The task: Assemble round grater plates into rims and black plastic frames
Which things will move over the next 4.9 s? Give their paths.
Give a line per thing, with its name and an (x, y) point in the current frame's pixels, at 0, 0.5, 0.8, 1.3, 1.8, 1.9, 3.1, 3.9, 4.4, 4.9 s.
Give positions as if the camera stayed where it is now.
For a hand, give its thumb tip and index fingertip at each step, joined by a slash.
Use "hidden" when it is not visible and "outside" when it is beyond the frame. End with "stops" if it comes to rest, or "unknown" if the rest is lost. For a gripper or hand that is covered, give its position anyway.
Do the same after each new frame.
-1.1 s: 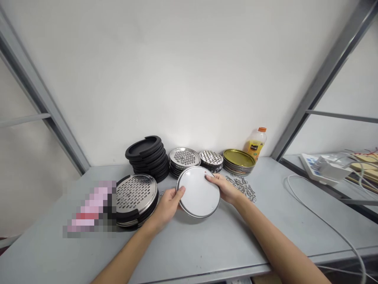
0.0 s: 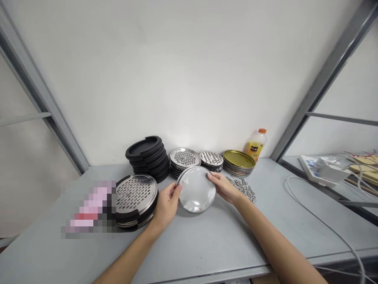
round metal tin with perforated grater plate: (196, 189) (195, 191) (197, 187) (197, 190) (196, 190) (196, 191) (195, 204) (196, 203) (195, 204) (199, 195)
left hand: (183, 184)/(184, 192) (189, 192)/(189, 190) (188, 196)/(192, 184) (193, 203)/(199, 187) (191, 198)/(195, 186) (191, 199)/(195, 187) (203, 233)/(206, 207) (198, 212)/(190, 188) (202, 227)/(189, 190) (201, 211)/(196, 193)
right hand: (206, 175)/(200, 178) (208, 187)/(200, 181) (208, 187)/(202, 177) (206, 191)/(201, 182) (205, 193)/(200, 182) (207, 193)/(200, 183) (200, 191)/(198, 182) (200, 182)/(197, 178) (193, 197)/(187, 184) (205, 178)/(196, 183)

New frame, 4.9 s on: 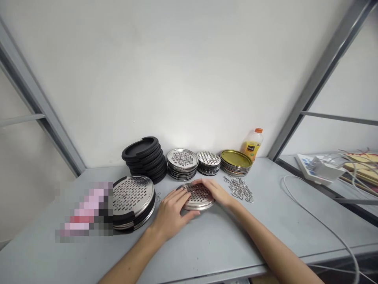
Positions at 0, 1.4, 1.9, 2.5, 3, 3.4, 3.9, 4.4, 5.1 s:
round metal tin with perforated grater plate: (196, 196) (192, 198) (188, 191) (214, 177) (206, 191) (205, 191) (207, 191) (205, 190) (203, 189)
round black plastic frame: (140, 148) (140, 148) (140, 148) (140, 148) (140, 148) (140, 148) (155, 151) (212, 204) (191, 204)
left hand: (198, 212)/(193, 194) (184, 190)/(185, 187) (180, 186)/(182, 185) (190, 205)/(194, 191) (154, 165)/(156, 156) (154, 154)/(152, 147) (163, 156)/(165, 150) (183, 212)/(193, 212) (184, 224)/(192, 212)
right hand: (202, 178)/(193, 184) (204, 184)/(197, 185) (205, 182)/(199, 179) (219, 179)/(216, 171) (204, 205)/(199, 198) (203, 210)/(198, 197) (205, 207)/(199, 197) (207, 208)/(205, 179) (205, 203)/(201, 183)

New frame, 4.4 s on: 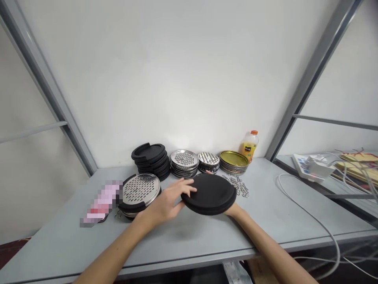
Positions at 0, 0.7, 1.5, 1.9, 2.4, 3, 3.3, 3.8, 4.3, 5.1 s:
round metal tin with perforated grater plate: (205, 186) (203, 185) (207, 188) (205, 191) (202, 193) (200, 191) (195, 194) stops
round black plastic frame: (209, 193) (192, 196) (192, 198) (191, 199) stops
left hand: (186, 200)/(193, 199) (186, 212)/(193, 203) (178, 216)/(188, 210) (190, 211)/(192, 192) (195, 216)/(194, 195) (189, 214)/(191, 192) (191, 214)/(191, 191) (192, 208)/(185, 182) (190, 213)/(183, 181) (191, 212)/(180, 180)
right hand: (206, 199)/(204, 175) (204, 197)/(201, 180) (209, 199)/(205, 188) (208, 192)/(204, 187) (206, 187)/(204, 183) (200, 185)/(200, 178) (196, 186)/(196, 180) (211, 200)/(201, 179) (209, 206)/(199, 179) (210, 207)/(200, 180)

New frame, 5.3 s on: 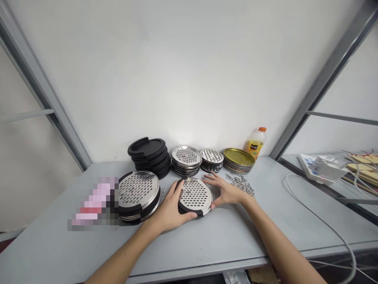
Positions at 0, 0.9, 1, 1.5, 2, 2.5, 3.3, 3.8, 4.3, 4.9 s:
round black plastic frame: (191, 201) (191, 201) (191, 201) (191, 202) (191, 202) (191, 202) (192, 202) (193, 201) (193, 200) (191, 193)
left hand: (194, 215)/(184, 179) (193, 218)/(184, 181) (194, 219)/(185, 182) (194, 220)/(186, 188) (193, 221)/(185, 186) (193, 220)/(186, 188) (195, 223)/(186, 188) (197, 220)/(192, 188) (196, 216)/(191, 188) (188, 194)/(192, 188)
right hand: (213, 210)/(201, 180) (212, 210)/(200, 177) (212, 210)/(200, 179) (211, 213)/(199, 180) (210, 210)/(199, 180) (209, 211)/(198, 185) (204, 189)/(198, 182) (204, 187)/(198, 181) (205, 210)/(193, 186) (212, 195)/(204, 182)

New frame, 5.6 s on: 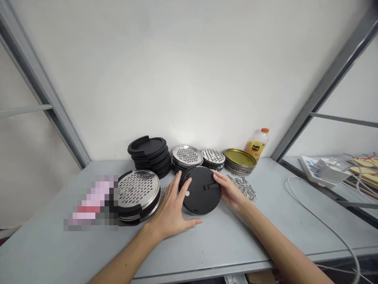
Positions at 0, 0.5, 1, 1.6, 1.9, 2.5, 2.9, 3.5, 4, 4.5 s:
round black plastic frame: (200, 190) (197, 200) stops
small metal wire clip: hidden hidden hidden hidden (223, 177) (219, 180) (213, 182) (211, 184) (205, 191) (209, 189)
left hand: (198, 220)/(192, 180) (197, 228)/(191, 186) (199, 231)/(194, 193) (198, 231)/(193, 193) unknown
right hand: (213, 175)/(204, 169) (204, 183)/(197, 178) (202, 187)/(201, 184) (219, 180)/(219, 182) (223, 179)/(221, 176) (225, 182)/(217, 179) (217, 181)/(211, 179) (211, 185)/(208, 176) (207, 192)/(203, 185) (209, 177)/(203, 185)

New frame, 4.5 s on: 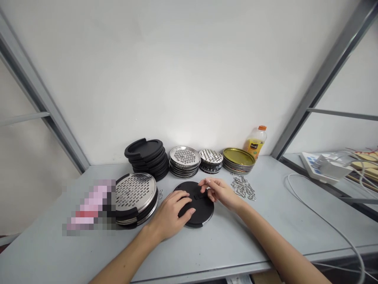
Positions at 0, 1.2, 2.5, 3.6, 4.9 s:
small metal wire clip: (206, 189) (210, 183) (209, 177) (215, 174) (205, 178)
left hand: (191, 209)/(194, 202) (188, 207)/(189, 193) (188, 208)/(189, 193) (186, 203)/(187, 195) (192, 236)/(193, 200)
right hand: (205, 178)/(200, 186) (208, 179)/(207, 170) (210, 176)/(206, 174) (216, 173)/(213, 169) (207, 178)/(203, 176)

